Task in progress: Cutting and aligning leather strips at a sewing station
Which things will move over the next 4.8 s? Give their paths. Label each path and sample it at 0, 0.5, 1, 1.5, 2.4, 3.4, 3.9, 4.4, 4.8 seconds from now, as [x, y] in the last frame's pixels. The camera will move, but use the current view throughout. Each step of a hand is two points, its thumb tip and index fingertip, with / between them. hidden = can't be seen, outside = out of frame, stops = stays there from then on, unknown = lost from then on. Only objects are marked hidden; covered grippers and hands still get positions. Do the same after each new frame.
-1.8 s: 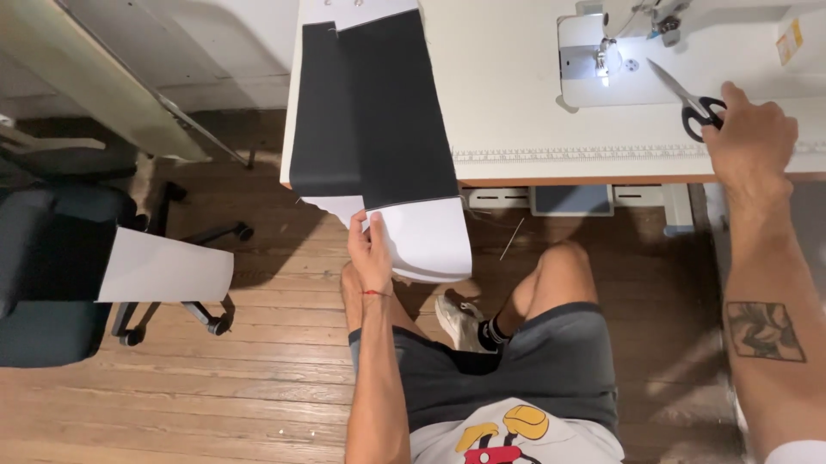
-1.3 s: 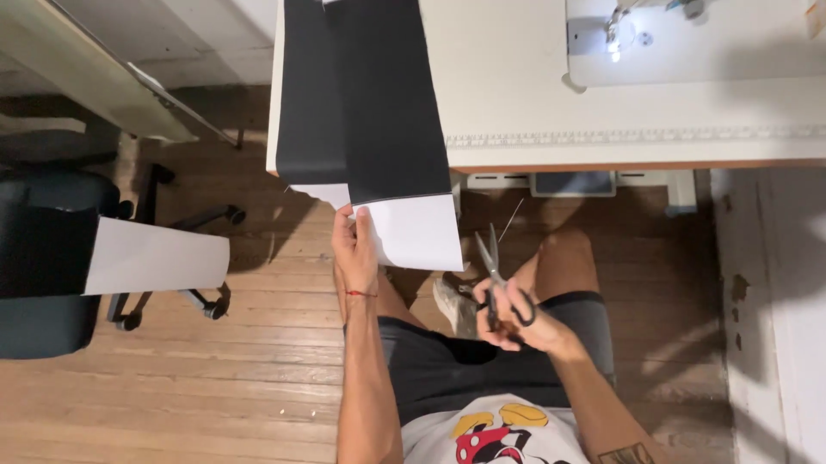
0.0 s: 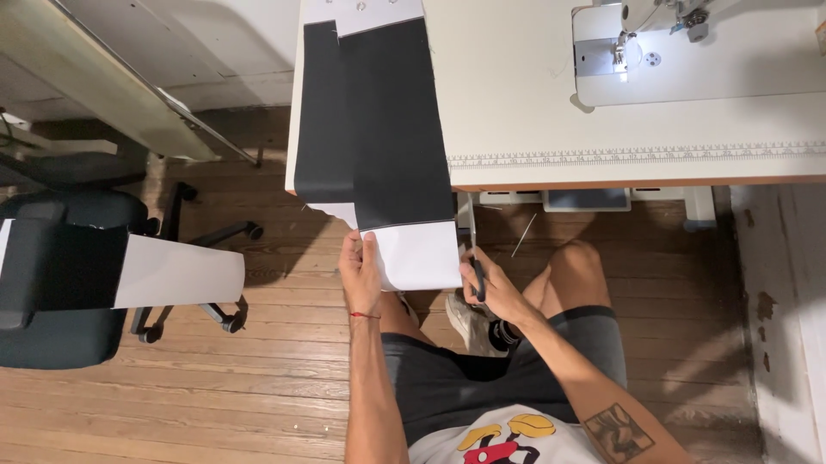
black and white strip with eyelets: [395, 124] [414, 149] [447, 215] [444, 218] [440, 220] [444, 222] [451, 224] stops
black-handled scissors: [474, 258] [530, 219] [550, 337] [550, 213] [607, 249] [569, 293] [501, 286] [501, 278] [563, 256]
left hand: [367, 236]/[372, 233] [384, 258]/[390, 253] [406, 210]/[419, 197] [422, 223]/[420, 223] [421, 230]/[420, 223] [424, 231]/[422, 223] [431, 231]/[429, 226] stops
right hand: [462, 265]/[457, 270] [477, 237]/[506, 230] [524, 384]/[542, 356] [498, 222]/[520, 219] [547, 256]/[572, 256] [555, 300]/[537, 307] [492, 289]/[475, 305] [489, 283]/[478, 290] [532, 272]/[538, 274]

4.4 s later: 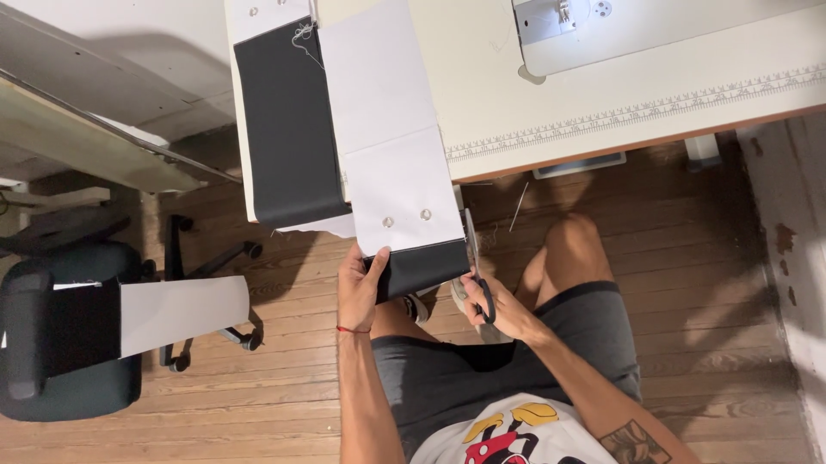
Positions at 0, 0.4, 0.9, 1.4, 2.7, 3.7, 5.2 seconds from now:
black and white strip with eyelets: [409, 231] [409, 231] [414, 230] [424, 255] [422, 276] [430, 282] [502, 226]
black-handled scissors: [478, 273] [533, 244] [660, 71] [518, 193] [495, 277] [697, 69] outside
left hand: [390, 243]/[387, 238] [390, 244]/[387, 240] [390, 249]/[382, 226] [396, 272]/[391, 247] [390, 292]/[384, 260] [395, 297]/[391, 271] [448, 73]/[423, 32]
right hand: [469, 278]/[460, 286] [509, 262]/[515, 263] [656, 102]/[682, 78] [481, 220]/[503, 209] [485, 266]/[473, 287] [685, 94]/[707, 78] [559, 251]/[547, 229]

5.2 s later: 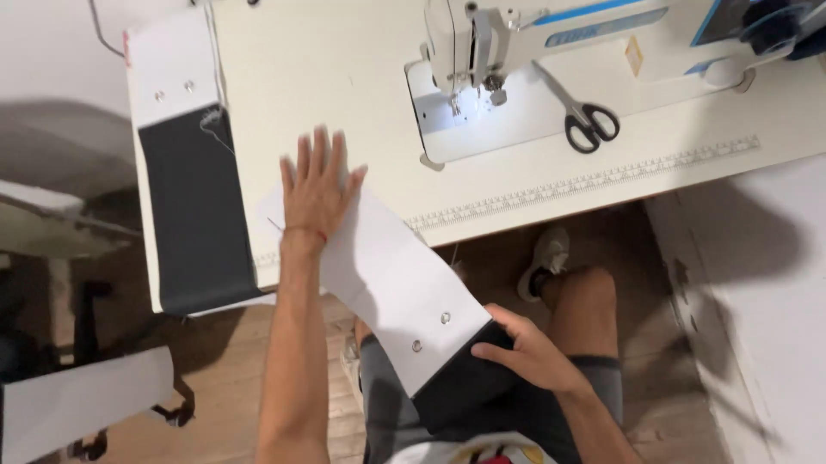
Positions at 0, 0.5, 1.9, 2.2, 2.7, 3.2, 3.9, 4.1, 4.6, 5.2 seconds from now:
black and white strip with eyelets: [419, 320] [438, 249] [423, 218] [429, 217] [432, 201] [432, 197] [430, 198] [430, 199] [432, 203] [434, 208]
left hand: [361, 171]/[337, 131] [354, 22]/outside [434, 164]/[433, 137] [439, 161]/[440, 130] [443, 141]/[443, 119] [443, 134]/[445, 116] [442, 133]/[447, 113] [441, 134]/[447, 113] [447, 148]/[451, 116] [465, 149]/[455, 110]
right hand: [471, 346]/[461, 321] [487, 286]/[481, 259] [475, 289]/[493, 297] [482, 286]/[500, 295] [489, 272]/[515, 280] [485, 266]/[495, 276] [483, 265]/[494, 276] [483, 265]/[497, 276] [493, 273]/[503, 269] [501, 104]/[497, 98]

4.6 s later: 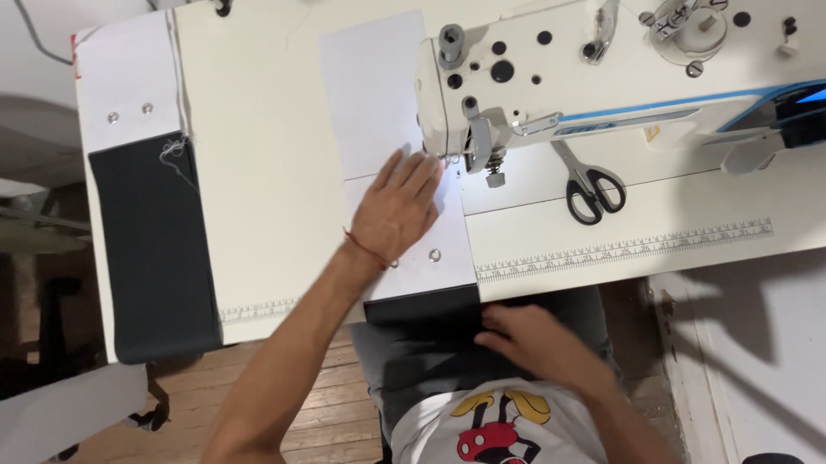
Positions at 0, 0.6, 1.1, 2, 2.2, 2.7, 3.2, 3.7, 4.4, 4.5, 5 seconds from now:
left hand: [436, 199]/[442, 165] [455, 207]/[447, 163] [453, 207]/[447, 162] [452, 208]/[444, 165] [451, 207]/[444, 164] [452, 210]/[445, 167] [451, 211]/[444, 167] [463, 238]/[445, 166] stops
right hand: [477, 340]/[488, 333] [498, 161]/[494, 155] [692, 190]/[717, 161] [683, 184]/[714, 155] [682, 185]/[713, 156] [676, 185]/[726, 151] [476, 348]/[480, 302] [468, 342]/[485, 358] [468, 349]/[488, 361] [468, 349]/[494, 361] [462, 368]/[462, 370]

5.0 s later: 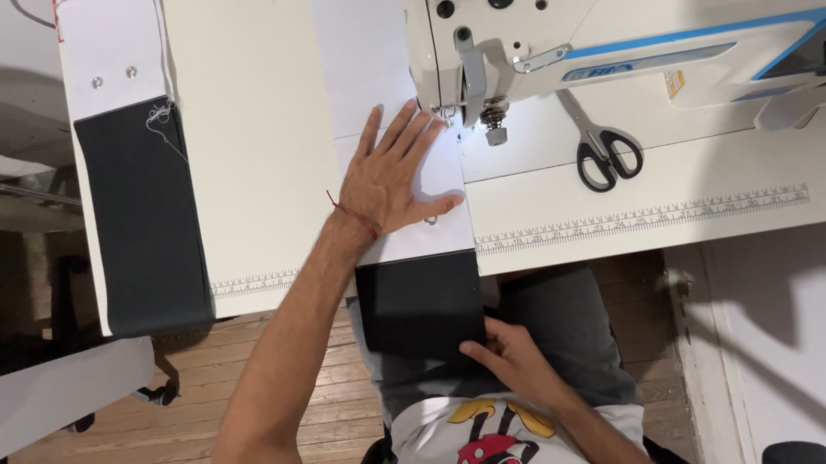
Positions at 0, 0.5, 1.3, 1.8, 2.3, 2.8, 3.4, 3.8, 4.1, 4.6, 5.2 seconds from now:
black and white strip with eyelets: [414, 242] [414, 235] [415, 224] [412, 218] [407, 213] [408, 204] [406, 192] [405, 186] [404, 177] [405, 167] [401, 160]
left hand: [461, 199]/[440, 120] [459, 187]/[433, 118] [460, 170]/[426, 112] [456, 162]/[423, 94] [453, 153]/[420, 85] [453, 147]/[419, 91] [448, 171]/[448, 140] [450, 166]/[447, 131] [450, 160]/[446, 124] [446, 153]/[437, 122] [439, 144]/[434, 112]
right hand: [462, 345]/[462, 347] [461, 365]/[477, 370] [470, 395]/[496, 406] [463, 326]/[473, 301] [453, 239]/[456, 202] [457, 233]/[457, 194] [455, 218]/[453, 183] [455, 212]/[453, 177] [456, 210]/[456, 180] [473, 217]/[475, 188] [690, 152]/[759, 114]

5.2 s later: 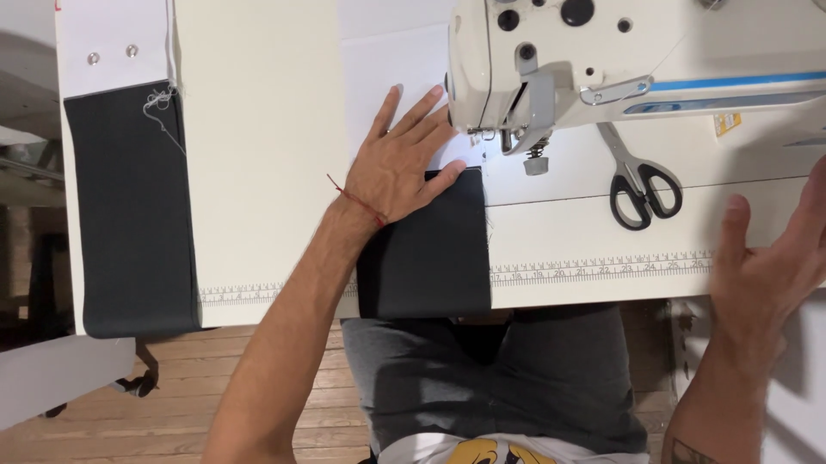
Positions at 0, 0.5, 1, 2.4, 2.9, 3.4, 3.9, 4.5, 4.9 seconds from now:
black and white strip with eyelets: [419, 174] [419, 163] [419, 157] [419, 149] [419, 149] [421, 151] [416, 155] [411, 150] [350, 178]
black-handled scissors: [635, 177] [635, 177] [635, 177] [635, 177] [635, 177] [635, 177] [636, 177] [647, 199] [513, 305]
left hand: [464, 162]/[461, 126] [462, 152]/[457, 126] [461, 145]/[453, 118] [461, 133]/[440, 115] [461, 135]/[442, 114] [463, 138]/[450, 113] [356, 105]/[325, 84] [379, 125]/[343, 139] [301, 163]/[292, 149]
right hand: [741, 198]/outside [738, 197]/outside [741, 196]/outside [749, 198]/[824, 161] [749, 205]/[796, 164] [768, 207]/outside [638, 202]/[650, 182] [647, 227]/[685, 180] [522, 323]/[489, 329]

